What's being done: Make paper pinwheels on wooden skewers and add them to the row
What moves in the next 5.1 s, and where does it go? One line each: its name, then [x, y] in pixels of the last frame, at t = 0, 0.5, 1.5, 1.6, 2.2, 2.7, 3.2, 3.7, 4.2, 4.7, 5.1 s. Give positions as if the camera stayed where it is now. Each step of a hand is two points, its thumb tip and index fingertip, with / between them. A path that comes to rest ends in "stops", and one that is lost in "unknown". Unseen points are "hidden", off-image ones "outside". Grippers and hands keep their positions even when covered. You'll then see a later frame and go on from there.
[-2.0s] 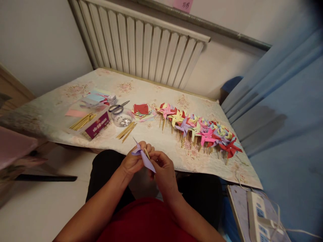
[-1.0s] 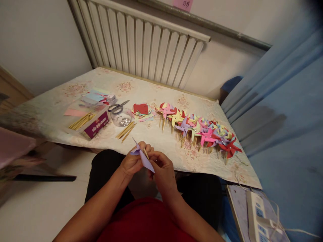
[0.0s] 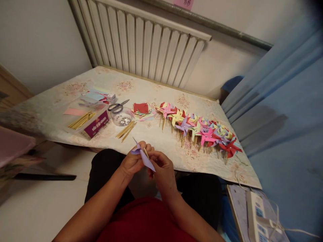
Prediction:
purple paper pinwheel: [143, 155] [143, 154] [144, 153] [143, 154] [134, 160] [135, 163] [135, 163] [134, 162] [151, 148] [154, 147] [151, 148]
wooden skewer: [150, 160] [151, 160] [152, 160] [152, 160] [147, 164] [146, 167] [146, 167] [146, 166] [158, 162] [159, 169] [157, 168]
left hand: [143, 149]/[141, 153] [143, 149]/[142, 153] [146, 150]/[141, 151] [145, 149]/[142, 151] [142, 152]/[138, 155] [136, 150]/[134, 159] [140, 152]/[135, 158] [141, 150]/[138, 155] [146, 146]/[149, 140] unknown
right hand: [148, 159]/[146, 155] [148, 159]/[145, 155] [148, 159]/[145, 154] [149, 159]/[145, 154] [148, 166]/[137, 159] [147, 168]/[138, 160] [148, 168]/[139, 161] [148, 168]/[139, 161] [154, 156]/[152, 155] [156, 155]/[157, 154] [154, 160]/[154, 158]

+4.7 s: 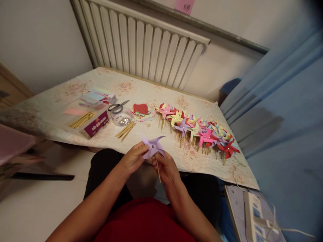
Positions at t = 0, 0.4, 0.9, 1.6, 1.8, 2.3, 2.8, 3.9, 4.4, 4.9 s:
purple paper pinwheel: [153, 147] [150, 147] [147, 145] [150, 146] [150, 146] [153, 143] [153, 143] [152, 145] stops
wooden skewer: [158, 168] [155, 168] [153, 164] [157, 162] [157, 162] [160, 160] [159, 160] stops
right hand: [155, 154]/[156, 153] [152, 159]/[153, 157] [152, 163]/[152, 165] [157, 161]/[157, 163] [157, 161]/[157, 164] [160, 159]/[159, 162] [160, 159]/[159, 162] [159, 160]/[158, 162] stops

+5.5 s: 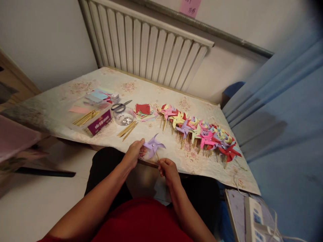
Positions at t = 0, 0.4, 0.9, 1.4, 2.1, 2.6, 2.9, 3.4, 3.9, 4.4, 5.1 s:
purple paper pinwheel: [153, 145] [153, 145] [152, 144] [152, 144] [152, 145] [153, 145] [153, 145] [151, 144] [151, 142] [161, 139] [162, 137]
wooden skewer: [159, 161] [159, 161] [159, 161] [157, 162] [156, 162] [156, 162] [156, 163] [156, 161] [156, 159] [165, 155] [166, 152]
left hand: [146, 140]/[145, 145] [152, 152]/[148, 154] [153, 153]/[150, 155] [155, 153]/[153, 156] [156, 157]/[153, 158] [157, 157]/[154, 158] [157, 156]/[153, 159] [156, 155]/[152, 158] [156, 151]/[152, 154] [145, 144]/[144, 147] [140, 140]/[139, 142]
right hand: [160, 160]/[158, 163] [160, 160]/[159, 163] [159, 160]/[158, 162] [157, 161]/[156, 163] [157, 161]/[156, 163] [156, 161]/[156, 163] [156, 162]/[155, 164] [156, 162]/[156, 164] [156, 163]/[157, 165] [164, 157]/[165, 160] [166, 154]/[166, 158]

